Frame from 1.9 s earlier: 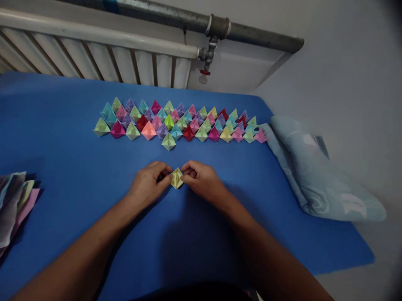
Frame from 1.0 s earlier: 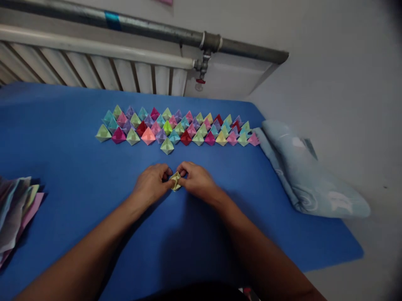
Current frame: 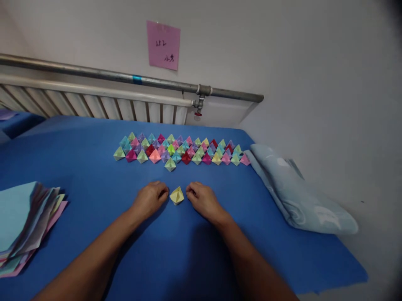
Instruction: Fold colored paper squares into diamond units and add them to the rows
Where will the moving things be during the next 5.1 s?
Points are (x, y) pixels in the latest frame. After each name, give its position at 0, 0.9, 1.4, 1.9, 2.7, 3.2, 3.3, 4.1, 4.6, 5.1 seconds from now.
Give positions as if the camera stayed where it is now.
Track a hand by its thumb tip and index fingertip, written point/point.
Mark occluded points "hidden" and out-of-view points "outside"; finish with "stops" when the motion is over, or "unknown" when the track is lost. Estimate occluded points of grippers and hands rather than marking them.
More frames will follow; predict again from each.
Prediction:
yellow folded paper diamond: (177, 196) (177, 196) (177, 196) (178, 196) (172, 188) (134, 167) (129, 166) (121, 163) stops
left hand: (165, 192)/(167, 196) (166, 193)/(167, 197) (165, 192)/(167, 195) (172, 200)/(172, 202) (167, 194)/(166, 198) (129, 171)/(129, 174) (125, 170)/(125, 172) (116, 166)/(117, 166) (120, 168)/(116, 164) (119, 167)/(117, 163)

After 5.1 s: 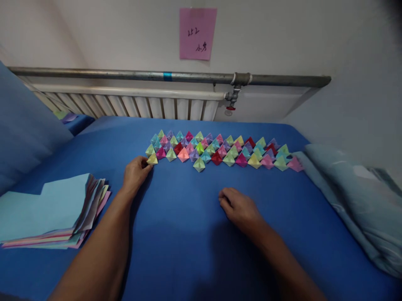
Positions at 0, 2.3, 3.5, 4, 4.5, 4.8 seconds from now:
light blue paper square: (60, 202) (60, 202) (59, 200) (52, 203) (89, 214) (169, 246)

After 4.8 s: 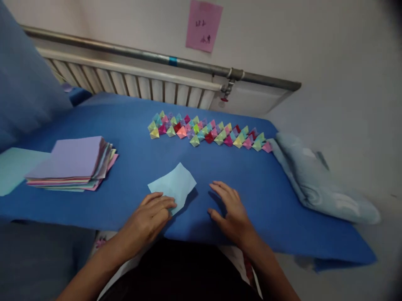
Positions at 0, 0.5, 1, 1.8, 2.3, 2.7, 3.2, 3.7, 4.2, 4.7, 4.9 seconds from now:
light blue paper square: (173, 188) (182, 208) (183, 204) (181, 201) (180, 205) (181, 208) (176, 206) (176, 207) (175, 204) stops
left hand: (168, 214)/(172, 220) (161, 229)/(165, 220) (169, 210)/(169, 199) (181, 215)/(188, 204) (178, 222)/(181, 212) (185, 222)/(192, 219) (176, 216)/(183, 214) (182, 221)/(189, 217) (181, 215)/(182, 212) (181, 210)/(178, 211) (181, 209)/(176, 211)
right hand: (213, 205)/(207, 185) (210, 212)/(196, 211) (203, 207)/(201, 192) (200, 205)/(197, 201) (201, 207)/(196, 202) (207, 216)/(205, 210) (199, 221)/(193, 222) (207, 219)/(201, 215) (204, 216)/(201, 216) (202, 214)/(203, 216) (202, 212)/(204, 216)

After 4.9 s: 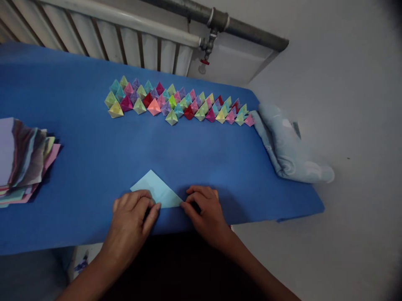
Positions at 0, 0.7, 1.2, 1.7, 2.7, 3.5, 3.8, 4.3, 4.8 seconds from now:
light blue paper square: (155, 191) (155, 191) (155, 190) (153, 213) (176, 222) (176, 213) (174, 208) (173, 203) (172, 202)
left hand: (158, 204)/(154, 205) (152, 204)/(151, 201) (143, 217)/(163, 199) (148, 235)/(156, 222) (151, 228)/(162, 219) (172, 231)/(174, 221) (171, 226)/(173, 223) (171, 214)/(166, 215) (169, 212)/(163, 212)
right hand: (184, 201)/(186, 205) (185, 201)/(186, 202) (187, 203)/(179, 198) (172, 246)/(161, 225) (167, 193)/(170, 201) (190, 227)/(185, 216) (195, 216)/(191, 216) (194, 209)/(196, 214) (194, 207)/(197, 210)

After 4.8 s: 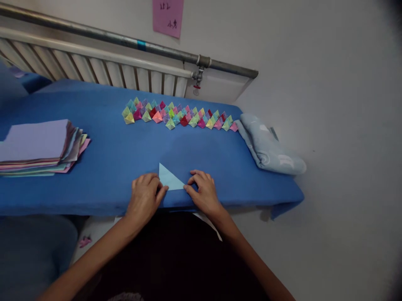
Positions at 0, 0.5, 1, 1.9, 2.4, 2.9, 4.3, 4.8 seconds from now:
light blue paper square: (168, 179) (168, 177) (168, 180) (170, 179) (168, 180) (168, 191) (175, 199) (176, 193)
left hand: (166, 185)/(161, 187) (164, 189)/(179, 184) (144, 202)/(163, 192) (160, 185)/(159, 180) (160, 185)/(158, 189) (157, 191)/(155, 198) (161, 201)/(160, 206) (167, 188)/(164, 191)
right hand: (185, 185)/(188, 186) (186, 185)/(185, 185) (185, 183)/(179, 179) (181, 187)/(182, 190) (181, 187)/(182, 191) (179, 183)/(177, 178) (178, 189)/(176, 172) (172, 187)/(175, 187)

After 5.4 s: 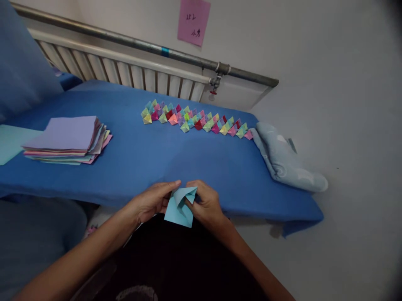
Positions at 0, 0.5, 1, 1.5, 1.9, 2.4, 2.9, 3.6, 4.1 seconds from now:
left hand: (185, 180)/(183, 194) (184, 189)/(179, 195) (184, 191)/(177, 194) (183, 186)/(177, 190) (182, 193)/(184, 189) stops
right hand: (187, 193)/(184, 196) (185, 199)/(180, 195) (190, 200)/(181, 199) (192, 201)/(182, 201) (195, 194)/(190, 190) (191, 195)/(190, 193) (188, 199)/(185, 197) (195, 194)/(189, 192) (190, 201)/(184, 195)

